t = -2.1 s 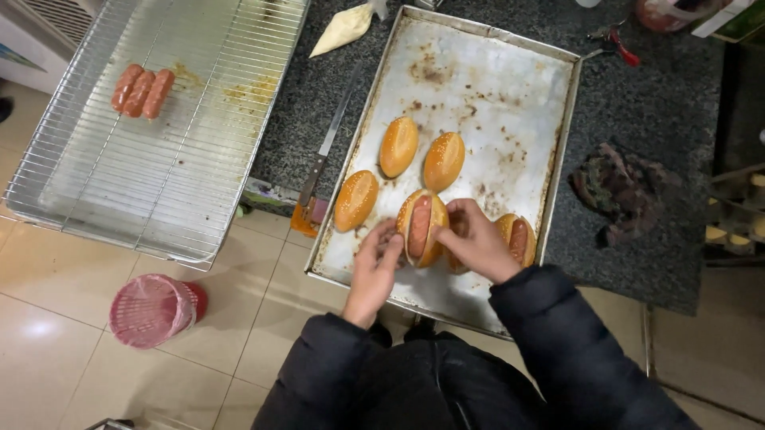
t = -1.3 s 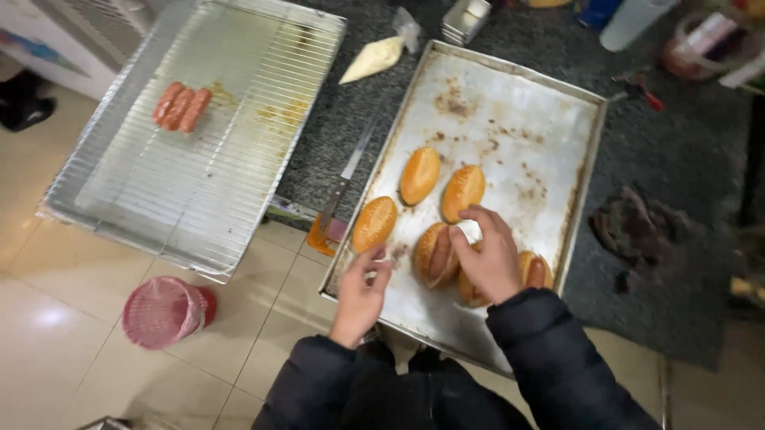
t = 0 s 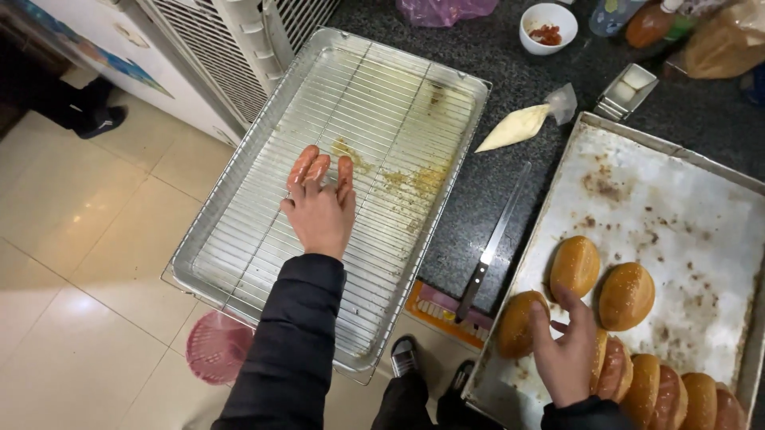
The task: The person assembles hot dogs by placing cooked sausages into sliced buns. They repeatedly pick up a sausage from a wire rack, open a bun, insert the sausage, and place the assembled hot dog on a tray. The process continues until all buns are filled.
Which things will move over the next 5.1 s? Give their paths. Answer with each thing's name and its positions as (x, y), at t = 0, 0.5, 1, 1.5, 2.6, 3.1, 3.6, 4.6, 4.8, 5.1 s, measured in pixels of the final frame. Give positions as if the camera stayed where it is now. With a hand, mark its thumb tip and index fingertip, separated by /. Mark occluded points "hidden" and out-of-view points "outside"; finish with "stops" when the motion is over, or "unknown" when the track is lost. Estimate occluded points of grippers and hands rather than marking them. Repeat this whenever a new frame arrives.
cooked sausage: (344, 178) (365, 212) (301, 339) outside outside outside outside outside outside outside
left hand: (346, 187)/(333, 189) (360, 229)/(347, 239) (304, 373)/(294, 376) outside outside outside outside outside outside outside
right hand: (538, 306)/(559, 286) (506, 297)/(509, 265) (356, 364)/(291, 375) outside outside outside outside/(82, 426) outside outside outside

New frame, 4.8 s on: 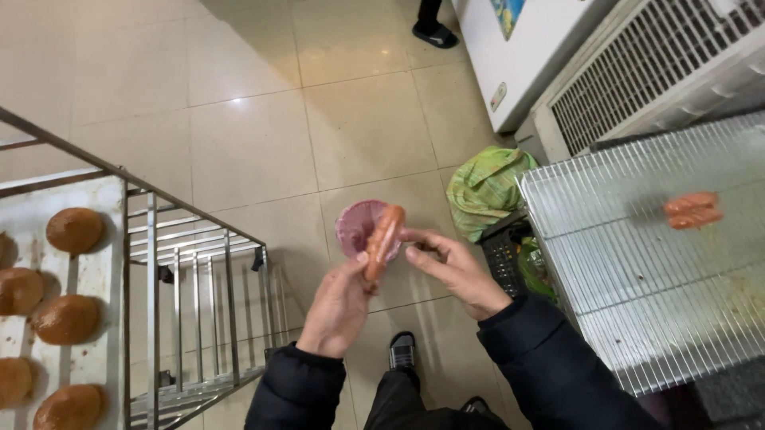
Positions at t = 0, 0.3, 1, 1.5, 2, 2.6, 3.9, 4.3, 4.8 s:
cooked sausage: (382, 245) (464, 260) outside outside outside outside outside outside outside
left hand: (369, 253)/(381, 262) (439, 272)/(447, 285) outside outside outside outside outside outside outside
right hand: (402, 251)/(395, 235) (470, 260)/(460, 261) outside outside outside outside outside outside outside

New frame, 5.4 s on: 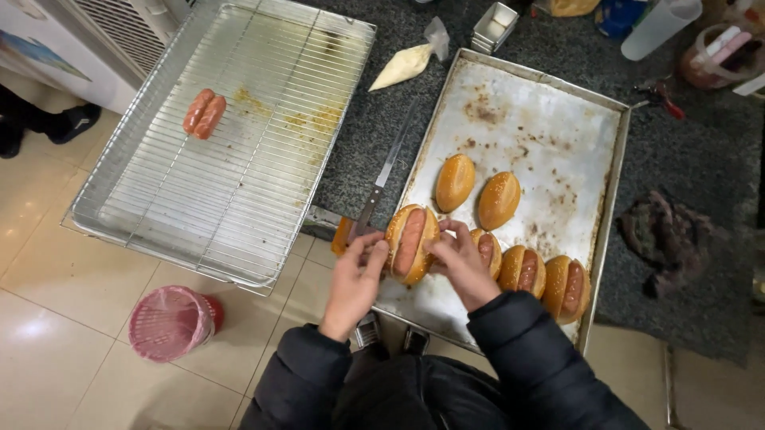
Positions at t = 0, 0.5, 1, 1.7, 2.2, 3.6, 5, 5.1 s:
sesame bun: (411, 244) (435, 244) (426, 247) stops
sesame bun: (498, 199) (498, 199) (498, 199) (480, 192) stops
cooked sausage: (410, 241) (435, 244) stops
cooked sausage: (210, 117) (210, 117) (210, 117) (211, 114) (250, 144) (247, 260) (241, 267) (243, 265)
left hand: (386, 244)/(386, 236) (428, 246)/(416, 238) (265, 171)/(257, 162) (202, 130)/(201, 134) (244, 158)/(252, 172) (255, 263)/(262, 268) (253, 281)/(254, 284) (253, 280)/(255, 282)
right hand: (425, 245)/(437, 225) (447, 247)/(457, 234) (489, 207)/(504, 191) (504, 185)/(499, 199) (487, 177)/(499, 186) (295, 266)/(243, 252) (276, 272)/(260, 257) (275, 274)/(260, 260)

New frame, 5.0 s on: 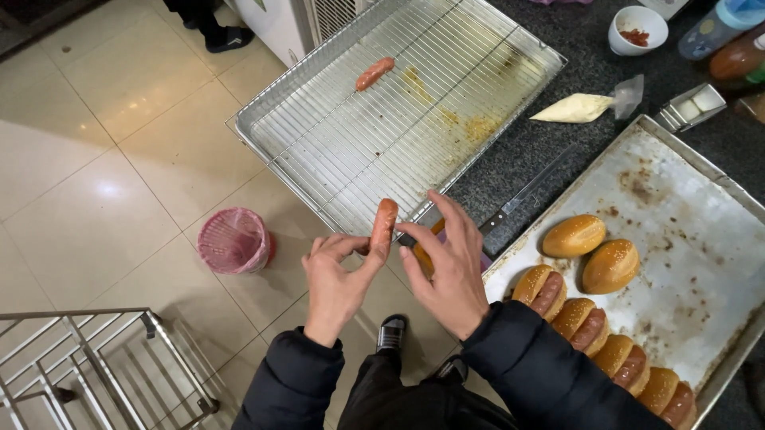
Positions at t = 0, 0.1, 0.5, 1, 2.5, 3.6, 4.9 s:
cooked sausage: (382, 231) (385, 231) (389, 231) (394, 232) (338, 235) (373, 249) (548, 279)
left hand: (384, 249)/(380, 251) (385, 248)/(381, 249) (389, 249)/(384, 255) (393, 252)/(390, 254) (337, 250)/(341, 258) (359, 267)/(363, 269) (523, 295)/(507, 288)
right hand: (407, 250)/(400, 230) (406, 251)/(399, 232) (412, 242)/(423, 239) (401, 244)/(410, 245) (422, 235)/(444, 245) (566, 264)/(614, 231) (648, 278)/(646, 274)

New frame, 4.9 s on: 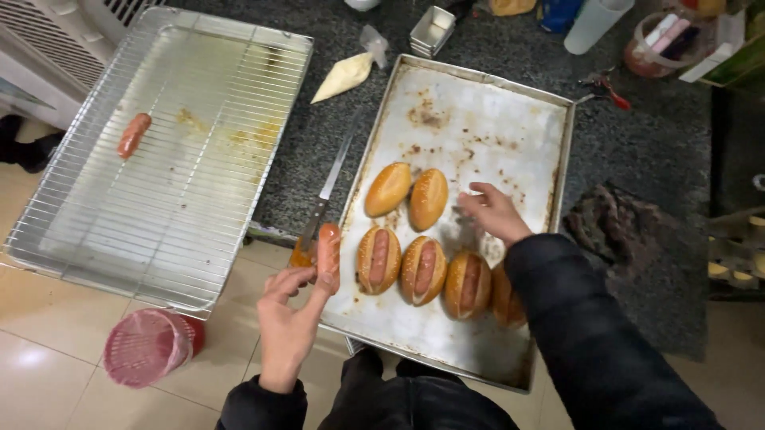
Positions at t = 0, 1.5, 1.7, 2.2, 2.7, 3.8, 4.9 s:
sesame bun: (428, 198) (412, 196) (400, 194) (368, 246) (357, 240) (475, 211) (487, 215)
cooked sausage: (327, 257) (306, 269) (326, 260) (363, 245) (354, 239) (474, 206) hidden
left hand: (330, 278)/(325, 275) (312, 290)/(309, 287) (322, 282)/(323, 275) (359, 260)/(362, 262) (356, 265)/(344, 253) (460, 200)/(449, 193) (195, 144)/(190, 136)
right hand: (464, 193)/(472, 187) (412, 183)/(430, 181) (404, 193)/(415, 178) (376, 250)/(379, 217) (377, 250)/(385, 212) (487, 200)/(492, 193) (431, 168)/(430, 168)

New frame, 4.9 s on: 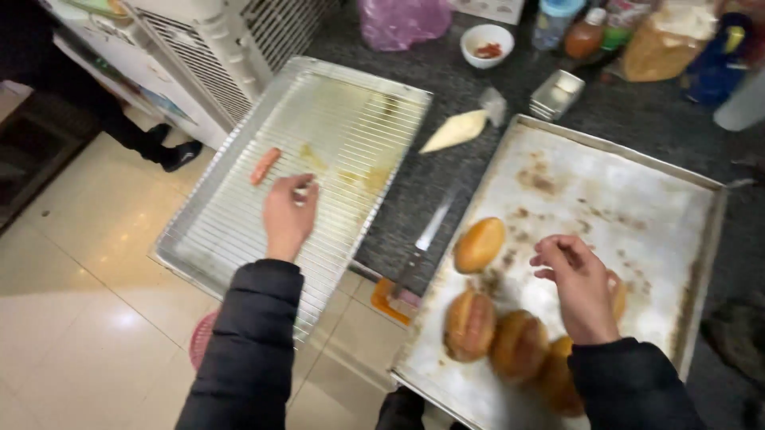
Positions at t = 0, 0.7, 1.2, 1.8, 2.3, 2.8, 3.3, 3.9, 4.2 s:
golden bun: (479, 245) (479, 245) (481, 247) (477, 244) (449, 257) (437, 268) (423, 277) stops
cooked sausage: (265, 165) (265, 162) (275, 176) (318, 236) (322, 247) (327, 249) (389, 266) (422, 277) (418, 273)
left hand: (318, 186)/(314, 176) (279, 151)/(256, 188) (265, 178)/(279, 189) (314, 246)/(304, 246) (320, 261)/(308, 257) (325, 263)/(315, 262) (378, 280)/(384, 278) (424, 297)/(417, 293) (417, 292)/(405, 278)
right hand: (545, 244)/(543, 242) (500, 239)/(517, 242) (493, 235)/(512, 245) (474, 234)/(503, 236) (452, 254)/(463, 245) (440, 264)/(448, 255) (423, 275)/(434, 261) (433, 288)/(438, 262) (431, 283)/(440, 259)

